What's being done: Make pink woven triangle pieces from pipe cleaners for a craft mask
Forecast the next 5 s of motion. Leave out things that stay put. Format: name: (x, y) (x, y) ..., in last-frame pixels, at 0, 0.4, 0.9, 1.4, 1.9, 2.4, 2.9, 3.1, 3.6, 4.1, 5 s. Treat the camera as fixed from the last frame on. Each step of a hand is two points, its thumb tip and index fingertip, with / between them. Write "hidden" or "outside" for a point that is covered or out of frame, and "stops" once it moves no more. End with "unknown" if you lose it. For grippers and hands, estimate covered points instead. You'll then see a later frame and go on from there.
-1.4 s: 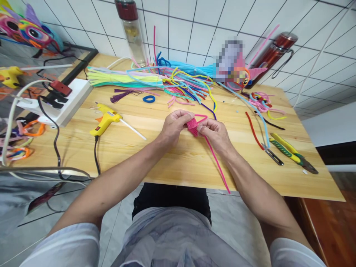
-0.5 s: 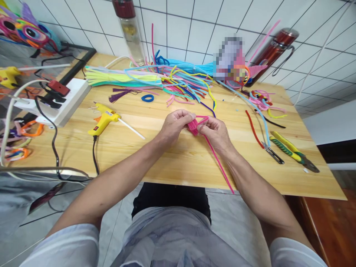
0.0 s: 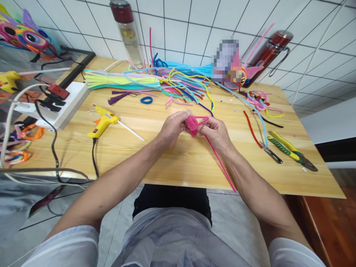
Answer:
pink woven pipe cleaner triangle: (193, 125) (195, 125) (191, 126) (195, 127) (199, 127) (198, 132) (198, 131) (198, 130) (197, 130) (195, 129) (192, 123)
left hand: (194, 109)/(190, 118) (193, 116)/(190, 114) (191, 115)/(187, 117) (196, 120)/(195, 118) (203, 127)/(198, 124) (200, 127)/(198, 130) (202, 131)/(197, 130) (201, 129)/(196, 129) (199, 130)/(195, 130) (197, 127)/(193, 128) (193, 115)/(190, 117)
right hand: (197, 127)/(196, 126) (197, 126)/(197, 125) (195, 125)/(193, 116) (197, 122)/(200, 125) (203, 115)/(202, 117) (202, 117)/(204, 118) (200, 118)/(202, 118) (200, 118)/(202, 117) (199, 119)/(201, 119) (196, 121)/(196, 122) (191, 125)/(196, 130)

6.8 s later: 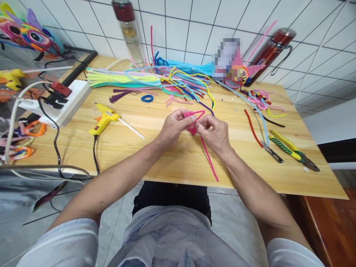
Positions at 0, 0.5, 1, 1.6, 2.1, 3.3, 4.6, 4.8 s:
left hand: (199, 116)/(190, 116) (195, 113)/(189, 117) (195, 113)/(189, 117) (192, 113)/(186, 118) (193, 116)/(192, 122) (200, 121)/(194, 121) (199, 125)/(194, 127) (196, 119)/(191, 123)
right hand: (195, 124)/(199, 129) (195, 125)/(198, 129) (193, 125)/(196, 128) (197, 122)/(194, 118) (197, 122)/(195, 123) (199, 120)/(200, 124) (199, 118)/(201, 121) (196, 122)/(195, 124)

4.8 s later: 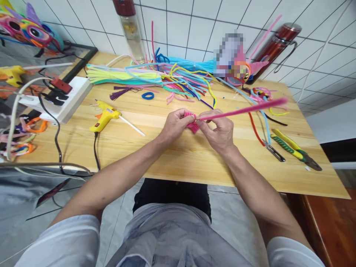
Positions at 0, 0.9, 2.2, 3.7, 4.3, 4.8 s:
left hand: (197, 117)/(192, 121) (193, 114)/(191, 115) (199, 106)/(192, 115) (198, 107)/(189, 116) (199, 110)/(191, 118) (200, 112)/(191, 115)
right hand: (197, 119)/(196, 122) (189, 122)/(194, 132) (194, 116)/(198, 130) (196, 117)/(200, 127) (196, 120)/(200, 125) (197, 121)/(201, 125)

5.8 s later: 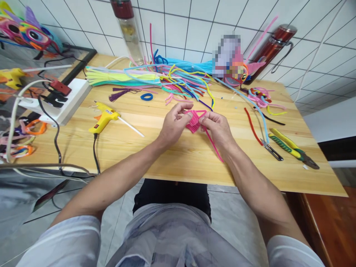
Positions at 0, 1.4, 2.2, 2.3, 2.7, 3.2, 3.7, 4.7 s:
left hand: (195, 114)/(193, 108) (202, 124)/(197, 127) (201, 127)/(197, 127) (201, 127)/(196, 126) (199, 126)/(195, 126) (195, 115)/(190, 116) (194, 112)/(190, 114) (197, 114)/(192, 115)
right hand: (198, 120)/(200, 124) (199, 114)/(201, 117) (198, 114)/(201, 117) (199, 114)/(200, 116) (198, 116)/(198, 117) (195, 121)/(192, 122) (197, 115)/(197, 127) (190, 120)/(197, 127)

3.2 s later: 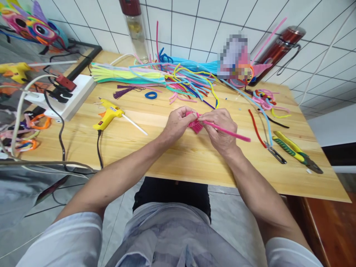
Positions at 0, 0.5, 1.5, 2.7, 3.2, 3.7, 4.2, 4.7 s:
left hand: (200, 115)/(195, 116) (199, 111)/(195, 114) (203, 114)/(197, 115) (201, 113)/(195, 116) (208, 118)/(200, 115) (204, 113)/(197, 117) (205, 113)/(198, 120) (205, 115)/(199, 117)
right hand: (200, 120)/(196, 121) (203, 115)/(202, 127) (196, 120)/(201, 127) (195, 121)/(201, 128) (196, 118)/(203, 125) stops

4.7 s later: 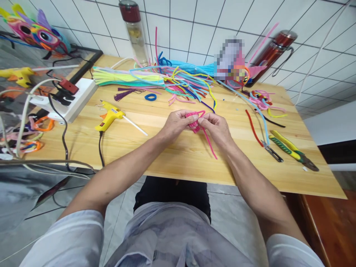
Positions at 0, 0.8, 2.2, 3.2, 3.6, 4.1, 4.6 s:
left hand: (203, 116)/(197, 117) (202, 124)/(198, 118) (204, 123)/(197, 120) (199, 126)/(197, 126) (198, 122)/(196, 124) (193, 113)/(192, 115) (196, 113)/(194, 114)
right hand: (195, 119)/(199, 125) (200, 121)/(202, 124) (199, 122)/(200, 123) (203, 113)/(206, 117) (201, 115)/(203, 119) (202, 114)/(199, 120) (193, 120)/(197, 129)

